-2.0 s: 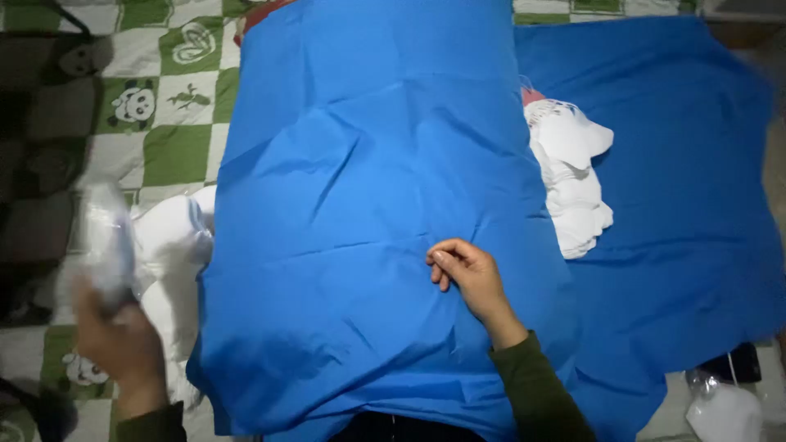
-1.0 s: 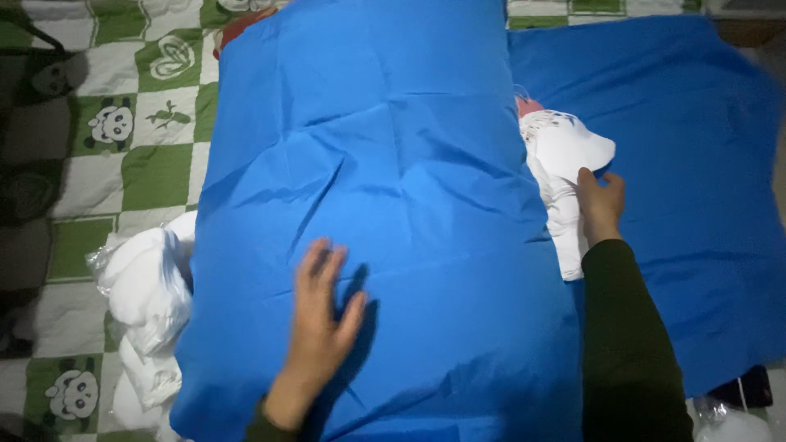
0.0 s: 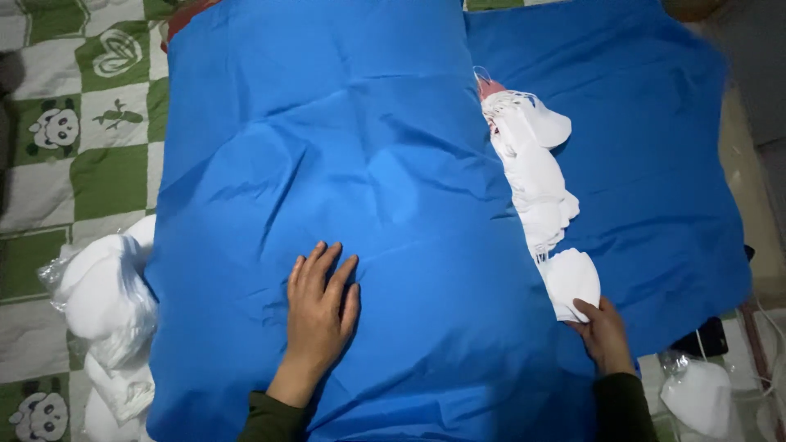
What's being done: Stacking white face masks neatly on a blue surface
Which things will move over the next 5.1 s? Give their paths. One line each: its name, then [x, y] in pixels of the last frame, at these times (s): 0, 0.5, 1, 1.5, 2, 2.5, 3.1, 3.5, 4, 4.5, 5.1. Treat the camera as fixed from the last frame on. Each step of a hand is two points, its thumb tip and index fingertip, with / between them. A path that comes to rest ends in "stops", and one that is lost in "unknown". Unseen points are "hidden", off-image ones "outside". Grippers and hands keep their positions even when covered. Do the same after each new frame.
white face mask: [549, 126] [549, 126] [549, 126] [556, 121] [590, 138] [623, 284] [393, 353] [351, 320] [341, 303] [347, 299] [347, 299]
left hand: [357, 285]/[354, 257] [352, 285]/[354, 259] [359, 291]/[356, 261] [357, 293]/[356, 263] [357, 293]/[356, 261] [352, 288]/[350, 259] [366, 373]/[372, 303] [327, 322]/[329, 295] [307, 295]/[299, 277] stops
right hand: [579, 304]/[580, 295] [565, 294]/[604, 281] [571, 167]/[579, 151] [561, 163]/[557, 154] [621, 166]/[646, 146] [640, 327]/[645, 302] [455, 307]/[447, 292] [433, 288]/[433, 262] [403, 303]/[394, 275] [575, 295]/[603, 289] [566, 291]/[593, 284]

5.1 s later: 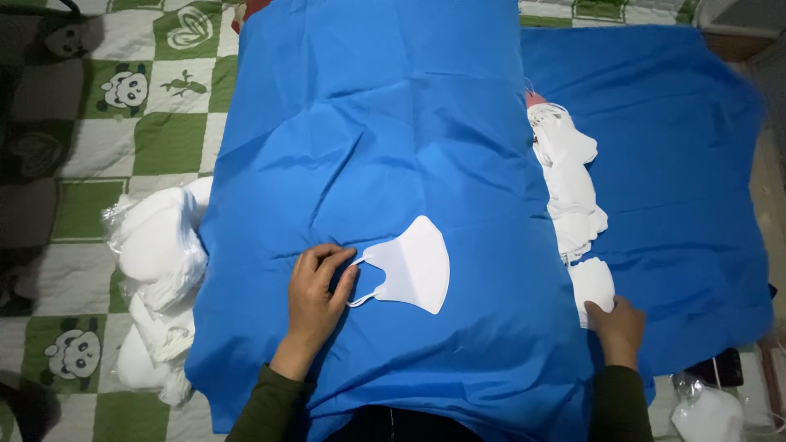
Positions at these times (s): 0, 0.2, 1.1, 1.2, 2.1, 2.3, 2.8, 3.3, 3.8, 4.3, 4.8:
small stack of white masks: [593, 289] [593, 289] [593, 289] [593, 289] [593, 289] [593, 289] [593, 289] [593, 289] [593, 289] [590, 292] [595, 314]
white face mask: hidden hidden [596, 283] [596, 283] [497, 361] [457, 351] [415, 272] [408, 266] [414, 263] stops
left hand: [358, 268]/[352, 251] [357, 269]/[352, 252] [356, 268]/[351, 252] [356, 270]/[351, 252] [406, 275]/[443, 221] [422, 334]/[451, 292] [364, 285]/[363, 264] [358, 279]/[353, 254] [359, 278]/[353, 251] [353, 272]/[345, 245] [352, 272]/[349, 248]
right hand: [587, 305]/[614, 302] [587, 305]/[614, 298] [589, 305]/[623, 285] [589, 304]/[622, 287] [532, 369]/[523, 367] [484, 361]/[477, 370] [441, 282]/[433, 264] [435, 271]/[434, 241] [464, 261]/[466, 240] [586, 290]/[620, 274] [601, 317]/[608, 306]

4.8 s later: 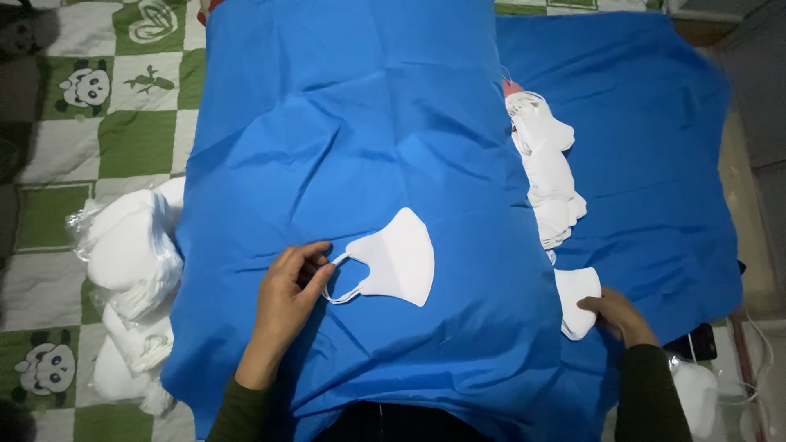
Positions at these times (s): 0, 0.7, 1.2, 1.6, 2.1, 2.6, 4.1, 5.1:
small stack of white masks: [577, 300] [604, 245] [576, 280] [577, 276] [571, 265] stops
white face mask: hidden hidden hidden hidden hidden hidden [572, 262] [445, 273]
left hand: [334, 269]/[330, 246] [331, 273]/[329, 250] [332, 274]/[331, 251] [330, 274]/[331, 251] [330, 273]/[330, 250] [331, 274]/[331, 251] [330, 275]/[331, 251] [396, 284]/[399, 262]
right hand: [582, 302]/[589, 291] [625, 276]/[621, 253] [577, 286]/[602, 284] [564, 280]/[590, 273] [570, 271]/[590, 251] [581, 277]/[569, 260] [571, 273]/[592, 258] [493, 282]/[492, 246]

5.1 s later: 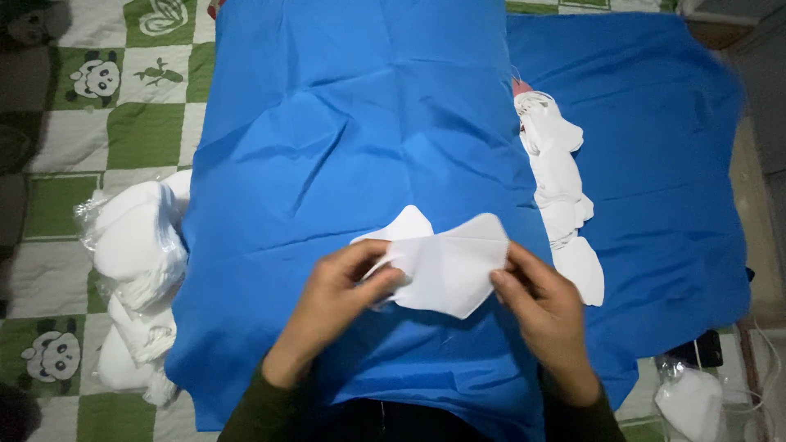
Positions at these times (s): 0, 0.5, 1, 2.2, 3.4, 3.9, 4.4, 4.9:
white face mask: [450, 268] [406, 257] stops
left hand: [400, 278]/[404, 256] [346, 265]/[344, 245] [342, 270]/[342, 242] [326, 252]/[320, 229] stops
right hand: [497, 278]/[498, 242] [443, 257]/[441, 223] [438, 258]/[419, 233] [570, 280]/[596, 267] [574, 284]/[587, 253] [576, 280]/[583, 250] [576, 281]/[590, 251] [575, 280]/[587, 258]

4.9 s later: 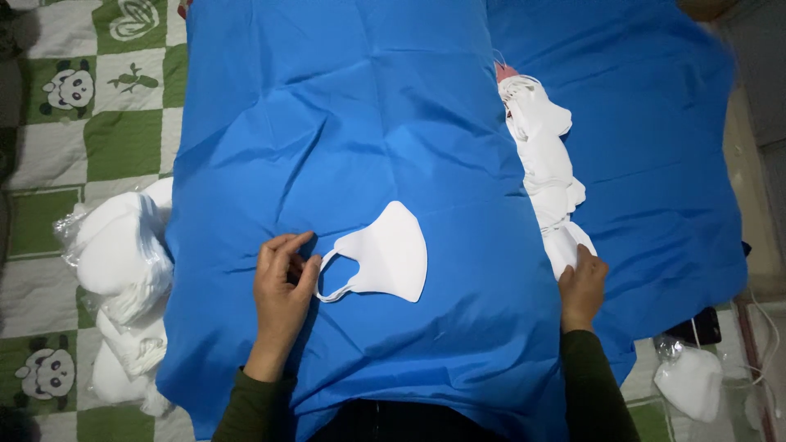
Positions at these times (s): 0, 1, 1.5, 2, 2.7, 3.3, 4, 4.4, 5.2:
white face mask: [569, 248] [422, 263] [386, 258] [382, 257] [387, 253] stops
left hand: [316, 255]/[310, 232] [370, 297]/[361, 239] [329, 273]/[326, 246] [329, 274]/[331, 248] [319, 263]/[319, 240] [325, 263]/[320, 242] stops
right hand: [571, 268]/[582, 245] [462, 288]/[467, 245] [426, 264]/[431, 224] [417, 263]/[416, 230] [562, 276]/[588, 258] [559, 271]/[588, 250] [573, 271]/[587, 248] [572, 273]/[581, 248] [584, 264]/[588, 262]

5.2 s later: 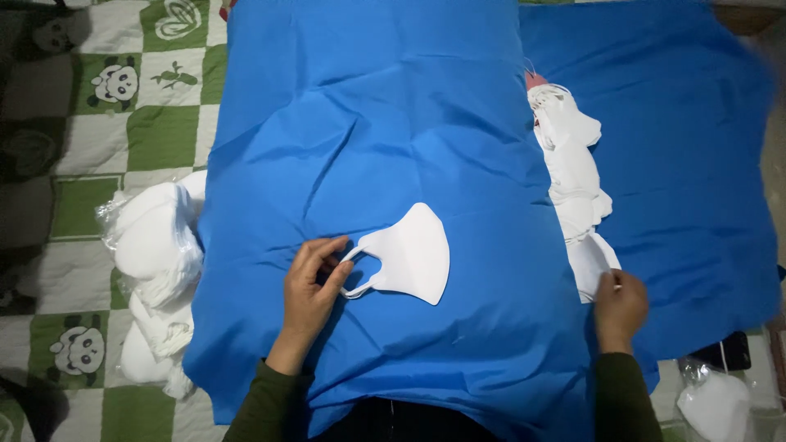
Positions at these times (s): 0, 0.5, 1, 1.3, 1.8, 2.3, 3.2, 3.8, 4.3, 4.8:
white face mask: [598, 263] [520, 276] [404, 260] [398, 261] [408, 253] [408, 253] [408, 253] [408, 253] hidden hidden
white face mask: hidden hidden hidden hidden hidden [590, 265] [598, 267] [456, 283] [407, 262] [405, 260]
left hand: [352, 265]/[347, 240] [393, 298]/[380, 225] [351, 270]/[349, 250] [354, 271]/[349, 247] [358, 274]/[349, 245] [329, 257]/[332, 243] [331, 258]/[334, 245] [401, 311]/[382, 228] [350, 270]/[350, 248] [351, 271]/[349, 247]
right hand: [609, 276]/[613, 274] [557, 307]/[577, 271] [446, 269]/[452, 229] [440, 269]/[438, 238] [455, 268]/[448, 247] [601, 281]/[615, 269] [620, 277]/[620, 279] [501, 304]/[519, 259] [443, 271]/[445, 236] [436, 267]/[429, 240]

